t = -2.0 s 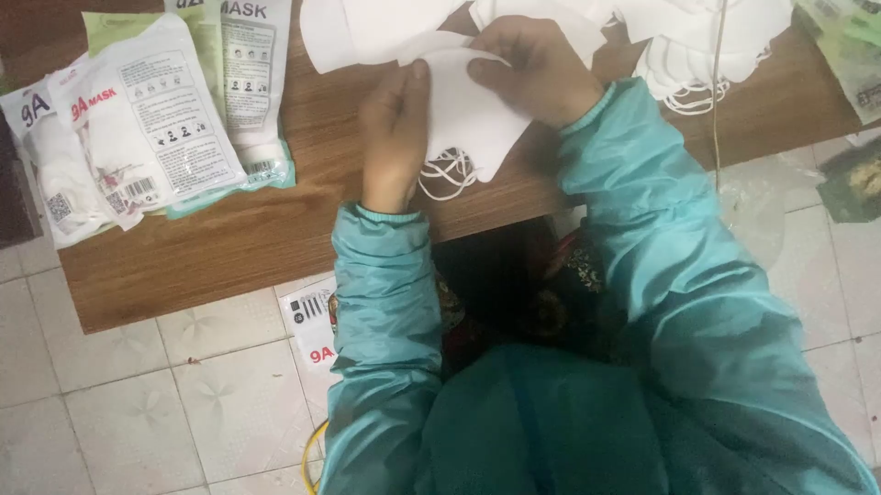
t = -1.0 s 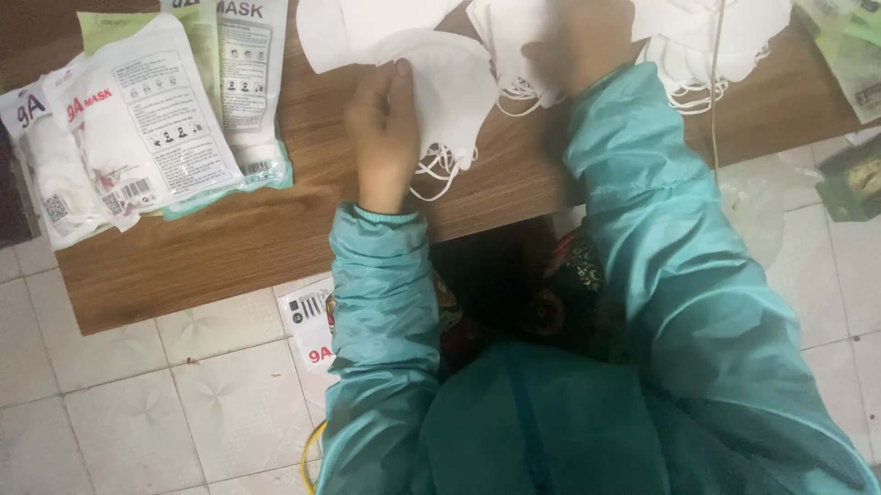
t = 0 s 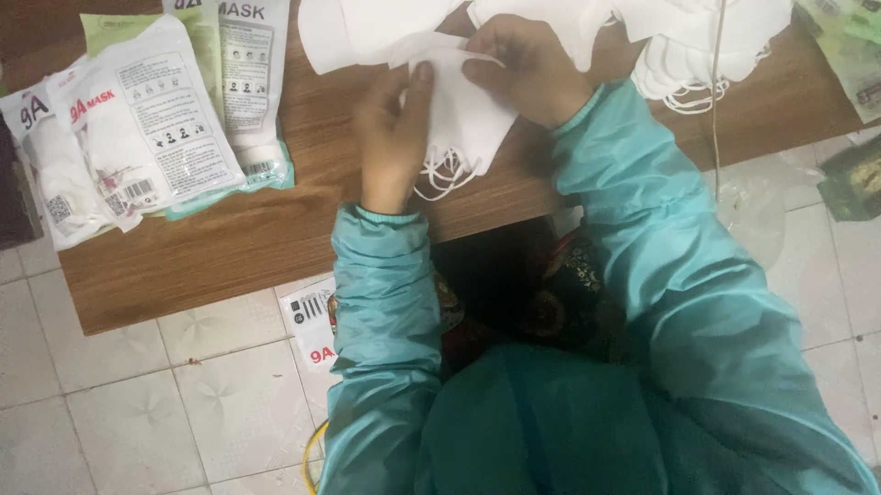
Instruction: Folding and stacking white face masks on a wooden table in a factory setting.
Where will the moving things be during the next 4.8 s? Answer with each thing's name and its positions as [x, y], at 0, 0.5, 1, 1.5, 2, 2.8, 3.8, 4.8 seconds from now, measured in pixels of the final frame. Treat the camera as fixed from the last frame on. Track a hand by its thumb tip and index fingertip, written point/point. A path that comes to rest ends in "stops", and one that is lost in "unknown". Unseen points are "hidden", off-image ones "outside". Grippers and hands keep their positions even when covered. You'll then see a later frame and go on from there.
thick stack of white masks: [457, 110] [446, 104] [450, 103] [444, 105] [445, 100] [460, 92] [465, 90] [437, 77]
left hand: [426, 69]/[440, 94] [408, 73]/[416, 105] [412, 73]/[423, 97] [408, 74]/[415, 99] [402, 68]/[420, 72] [410, 63]/[414, 58] [421, 61]/[411, 59] [387, 73]/[378, 39]
right hand: [468, 61]/[473, 59] [505, 28]/[531, 15] unknown

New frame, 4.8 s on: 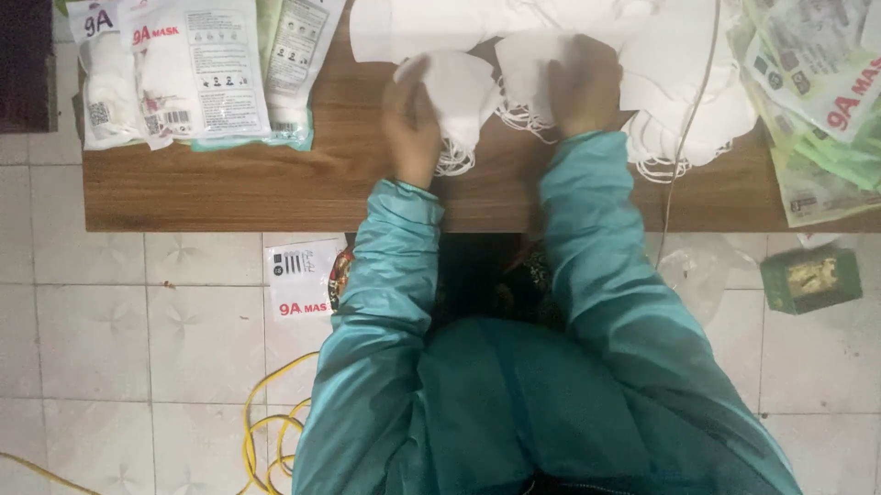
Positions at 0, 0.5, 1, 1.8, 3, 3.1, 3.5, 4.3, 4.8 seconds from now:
thick stack of white masks: [458, 102] [447, 110] [444, 122] [462, 116] [447, 121] [450, 121] [457, 100] [456, 99] [460, 106]
white face mask: hidden [532, 68] [486, 73] hidden hidden hidden hidden hidden hidden
white face mask: hidden hidden hidden [537, 76] [490, 68] [482, 69] [464, 78] hidden hidden
left hand: [419, 88]/[418, 60] [417, 93]/[427, 76] [425, 70]/[424, 69] [439, 82]/[441, 79] [412, 66]/[421, 65] [415, 67]/[421, 65] [411, 64]/[420, 65] [419, 72]/[425, 60] [429, 79]/[434, 66]
right hand: [552, 60]/[575, 35] [555, 71]/[587, 35] [530, 97]/[526, 81] [550, 88]/[594, 35] [528, 69]/[548, 28] [514, 72]/[534, 33] [517, 65]/[516, 43] [547, 57]/[555, 51] [565, 87]/[579, 60]

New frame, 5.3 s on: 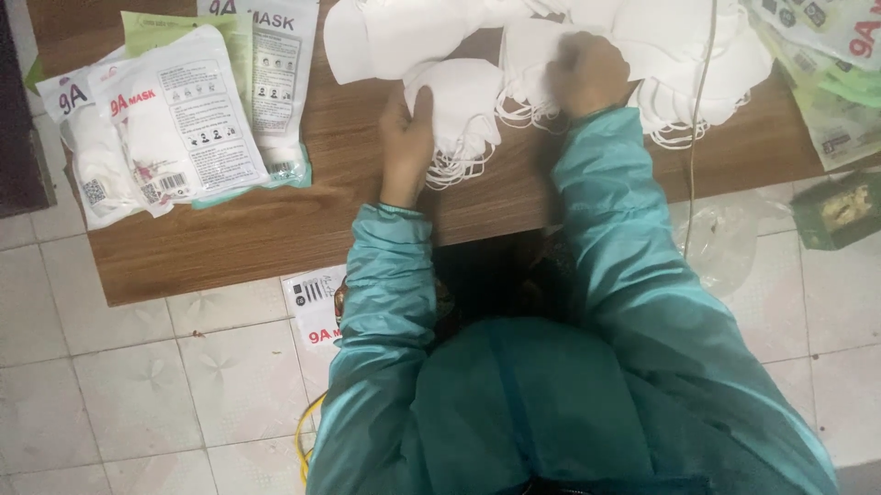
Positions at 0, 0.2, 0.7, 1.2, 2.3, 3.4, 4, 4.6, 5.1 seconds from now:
white face mask: hidden [533, 61] [523, 68] [465, 112] hidden hidden hidden hidden hidden
white face mask: hidden hidden hidden hidden hidden hidden hidden [535, 46] [508, 77]
left hand: [425, 88]/[425, 70] [424, 88]/[425, 71] [421, 90]/[425, 75] [432, 93]/[429, 77] [429, 104]/[438, 85] [445, 95]/[447, 84] [428, 98]/[431, 86] [419, 88]/[427, 73] [415, 88]/[429, 82]
right hand: [565, 65]/[561, 62] [564, 60]/[558, 56] [536, 58]/[538, 61] [470, 98]/[471, 98] [557, 62]/[569, 32] [490, 82]/[487, 75] [544, 72]/[565, 30] [553, 55]/[563, 27] [519, 75]/[526, 47]

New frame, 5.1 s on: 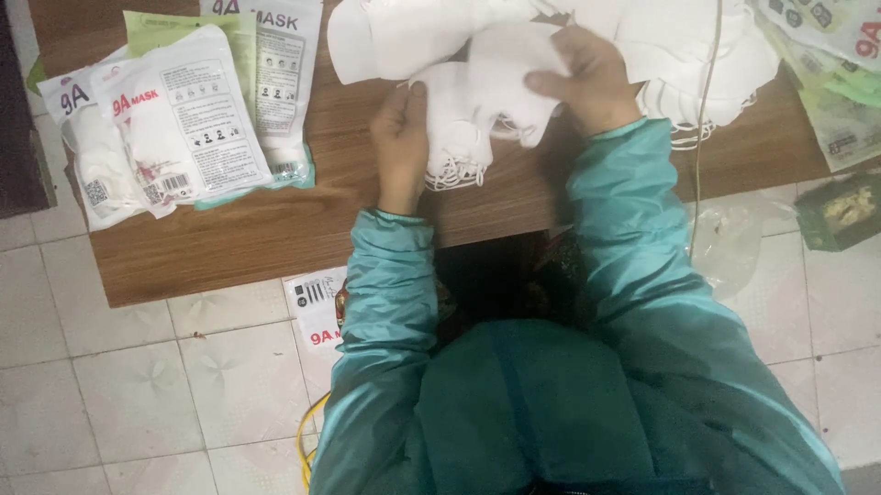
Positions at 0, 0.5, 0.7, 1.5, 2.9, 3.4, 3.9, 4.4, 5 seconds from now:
thick stack of white masks: [453, 124] [468, 121] [468, 123] [462, 122] [468, 125] [484, 117] [502, 115] [525, 119] [481, 114]
white face mask: [512, 77] [474, 111] [471, 117] hidden hidden hidden hidden hidden hidden
white face mask: hidden hidden hidden hidden [558, 50] [535, 57] [546, 39] [480, 113] hidden
left hand: [418, 87]/[432, 82] [435, 89]/[445, 79] [436, 91]/[445, 80] [428, 91]/[438, 79] [424, 87]/[440, 82] [420, 87]/[428, 75] [423, 91]/[416, 72] [436, 89]/[439, 83] [306, 88]/[313, 79]
right hand: [523, 75]/[530, 47] [476, 114]/[485, 92] [467, 117]/[476, 89] [571, 43]/[578, 35] [481, 89]/[483, 83] [550, 73]/[572, 33] [568, 37]/[575, 27] [482, 109]/[483, 77] [435, 174]/[423, 136]

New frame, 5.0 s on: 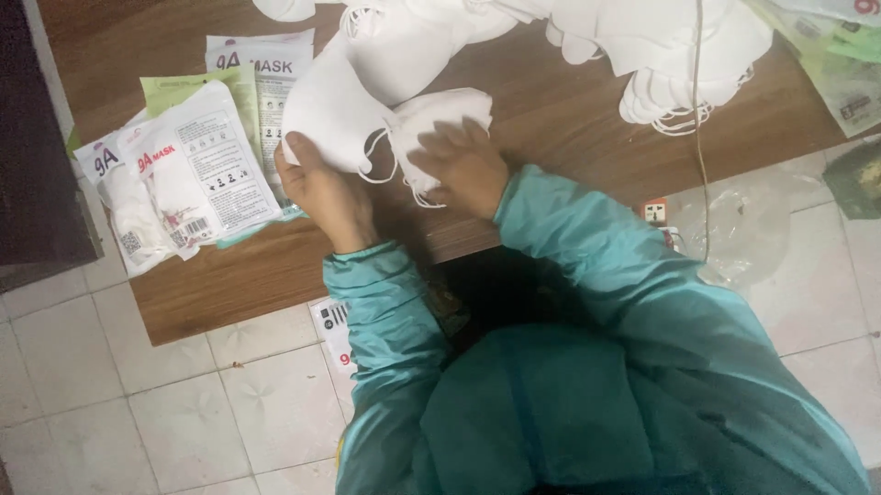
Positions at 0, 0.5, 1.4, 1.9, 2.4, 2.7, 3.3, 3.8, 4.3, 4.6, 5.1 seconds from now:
thick stack of white masks: [438, 135] [541, 78] [544, 66] stops
small stack of white masks: [335, 113] [397, 119] [407, 125] [411, 133] [445, 144] [447, 147] [424, 135] [423, 138] [422, 138] [422, 138] [433, 144]
white face mask: hidden hidden [512, 69] [469, 132] [454, 142] [455, 144] hidden hidden hidden hidden hidden
white face mask: hidden hidden hidden hidden hidden hidden hidden hidden hidden [509, 75] [444, 139]
left hand: [290, 129]/[296, 120] [359, 126]/[363, 111] [379, 123]/[390, 139] [390, 122]/[395, 115] [408, 124]/[408, 109] [412, 126]/[413, 110] [378, 123]/[387, 139] [380, 125]/[389, 145] [381, 124]/[391, 134] [381, 125]/[389, 141] [388, 125]/[395, 115]
right hand: [428, 190]/[412, 156] [488, 126]/[491, 82] [525, 68]/[533, 59] [483, 89]/[482, 85] [461, 107]/[462, 101] [458, 110]/[457, 106] [515, 84]/[528, 46] [525, 81]/[529, 68] [527, 85]/[536, 80] [526, 68]/[531, 60] [456, 120]/[454, 108]

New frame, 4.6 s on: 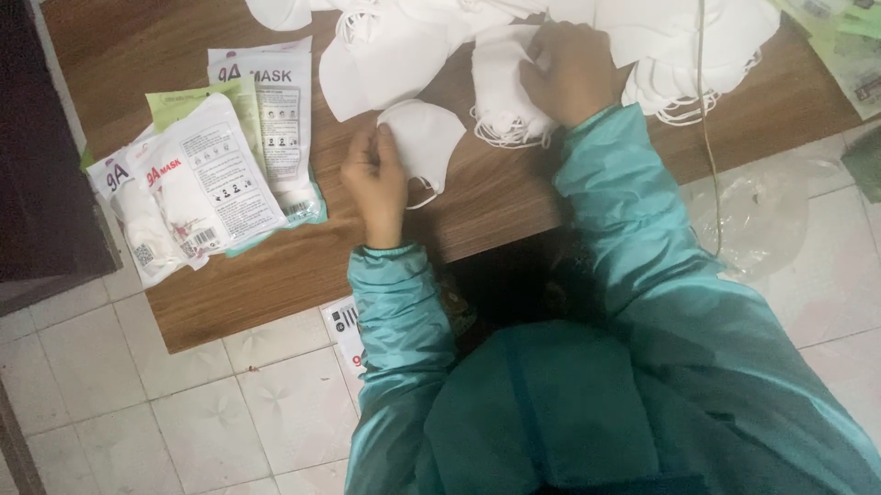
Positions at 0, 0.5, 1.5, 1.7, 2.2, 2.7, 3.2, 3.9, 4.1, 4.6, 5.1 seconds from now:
small stack of white masks: [423, 140] [434, 146] [423, 139] [423, 139] [410, 140] [440, 147] [420, 136] [416, 134] [411, 135] [441, 144] [432, 135]
white face mask: [509, 71] [445, 140] hidden hidden hidden hidden hidden hidden hidden hidden hidden
white face mask: hidden hidden hidden [509, 71] [475, 114] [450, 141] hidden hidden hidden hidden hidden
white face mask: hidden hidden hidden hidden hidden hidden hidden [501, 73] [478, 114] [449, 141] hidden
left hand: [381, 130]/[390, 145] [388, 129]/[395, 119] [380, 129]/[384, 132] [379, 129]/[387, 144] [382, 128]/[388, 124] [403, 131]/[402, 115] [381, 130]/[387, 156] [382, 130]/[382, 135] [383, 128]/[390, 143] [400, 129]/[402, 115] [399, 130]/[399, 134]
right hand: [527, 64]/[531, 55] [456, 121]/[454, 109] [512, 76]/[531, 26] [517, 70]/[530, 31] [493, 80]/[498, 64] [459, 116]/[460, 106] [511, 69]/[523, 38] [527, 42]/[529, 32] [496, 69]/[502, 66] [455, 109]/[458, 106] [476, 80]/[476, 74]

